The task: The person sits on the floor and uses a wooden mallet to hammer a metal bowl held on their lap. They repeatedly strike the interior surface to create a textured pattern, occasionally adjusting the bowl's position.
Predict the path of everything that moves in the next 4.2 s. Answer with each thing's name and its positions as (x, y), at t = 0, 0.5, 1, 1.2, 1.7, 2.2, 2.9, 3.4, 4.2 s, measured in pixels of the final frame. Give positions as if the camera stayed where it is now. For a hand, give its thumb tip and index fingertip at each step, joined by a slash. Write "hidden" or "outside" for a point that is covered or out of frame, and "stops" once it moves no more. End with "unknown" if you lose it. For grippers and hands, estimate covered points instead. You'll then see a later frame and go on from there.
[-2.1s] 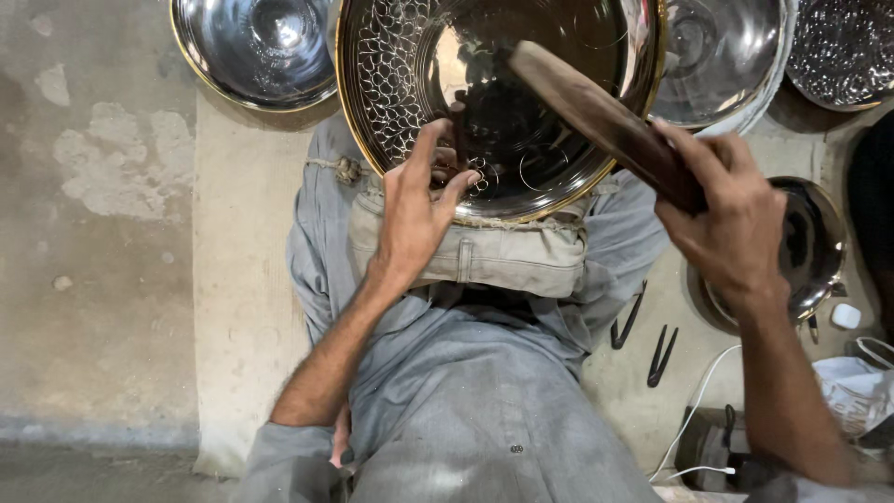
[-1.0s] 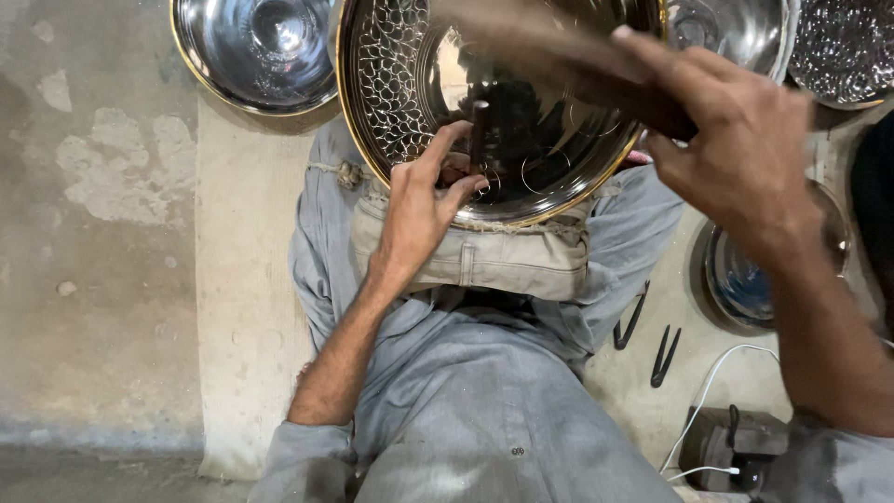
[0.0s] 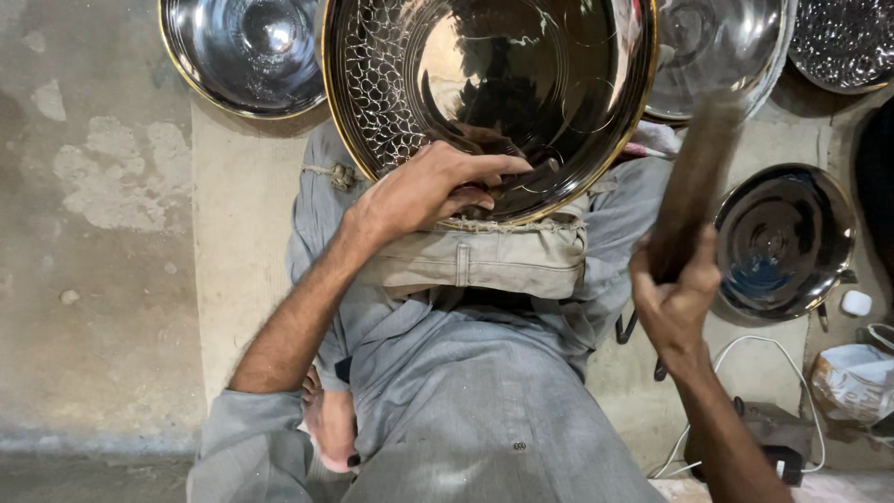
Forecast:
wooden mallet: (691, 193) (636, 223) (711, 179) (668, 209) (698, 147) (607, 123) (604, 56) (604, 95) (617, 204)
small metal chisel: (522, 177) (520, 154) (534, 173) (533, 172) (519, 157) (473, 137) (460, 137) (489, 137) (529, 184)
left hand: (492, 205)/(532, 160) (499, 192)/(523, 137) (497, 197)/(541, 157) (498, 197)/(538, 152) (495, 191)/(519, 135) (483, 176)/(469, 121) (476, 175)/(451, 123) (490, 180)/(481, 121) (500, 204)/(543, 162)
right hand: (641, 245)/(672, 192) (624, 279)/(656, 232) (648, 263)/(681, 210) (651, 256)/(681, 197) (656, 227)/(683, 154) (665, 191)/(653, 110) (651, 89)/(621, 13) (659, 142)/(660, 72) (640, 260)/(664, 205)

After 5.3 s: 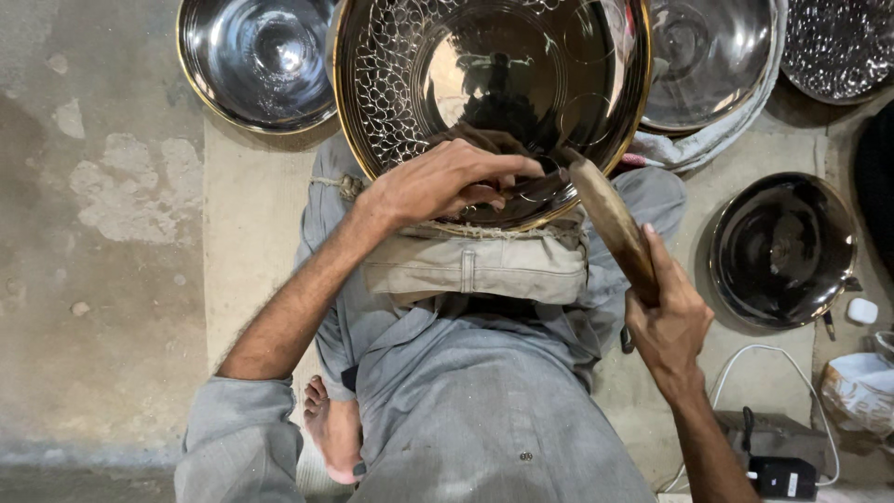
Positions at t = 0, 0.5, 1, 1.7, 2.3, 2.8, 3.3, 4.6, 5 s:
wooden mallet: (615, 231) (715, 218) (703, 189) (642, 76) (602, 93) (587, 59) (607, 89) (627, 162) (704, 175)
small metal chisel: (535, 187) (542, 194) (536, 177) (492, 145) (447, 156) (453, 157) (478, 146) (526, 167) (533, 178)
left hand: (499, 203)/(544, 166) (501, 202)/(551, 172) (500, 201)/(535, 157) (486, 184)/(485, 130) (476, 178)/(442, 138) (474, 182)/(444, 135) (491, 186)/(471, 132) (506, 201)/(530, 147) (507, 210)/(537, 160)
right hand: (636, 287)/(655, 231) (643, 271)/(679, 237) (649, 245)/(681, 200) (669, 152)/(676, 77) (643, 133)/(614, 69) (618, 79)/(573, 23) (654, 108)/(626, 45) (662, 225)/(683, 154) (644, 253)/(684, 195)

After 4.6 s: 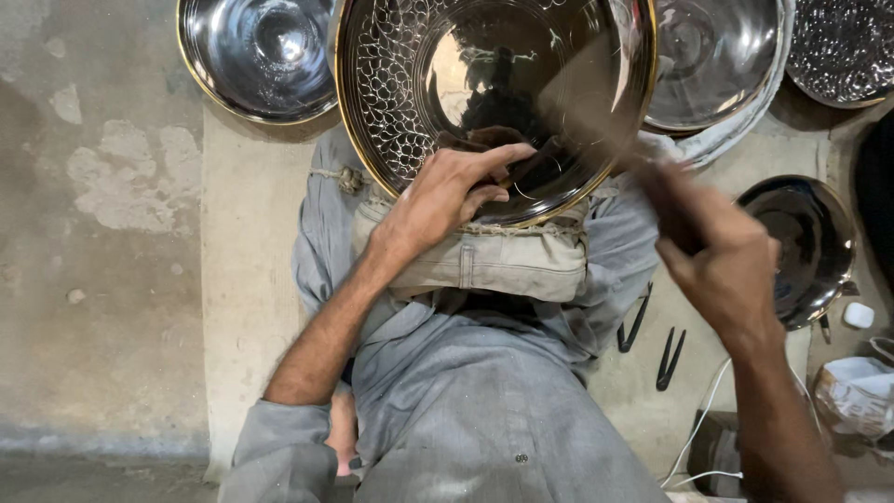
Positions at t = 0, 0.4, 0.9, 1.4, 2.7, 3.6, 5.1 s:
wooden mallet: (629, 161) (705, 176) (661, 243) (698, 252) (615, 192) (611, 73) (589, 73)
small metal chisel: (528, 163) (534, 175) (535, 196) (516, 142) (536, 171) (484, 132) (459, 145)
left hand: (507, 197)/(532, 144) (507, 207)/(539, 157) (498, 208)/(542, 177) (503, 178)/(524, 126) (500, 186)/(545, 149) (485, 166)/(481, 112) (486, 165)/(451, 126)
right hand: (662, 226)/(686, 154) (644, 253)/(685, 195) (627, 273)/(675, 229) (622, 286)/(668, 253) (627, 245)/(656, 223) (672, 129)/(645, 52) (627, 62)/(585, 32)

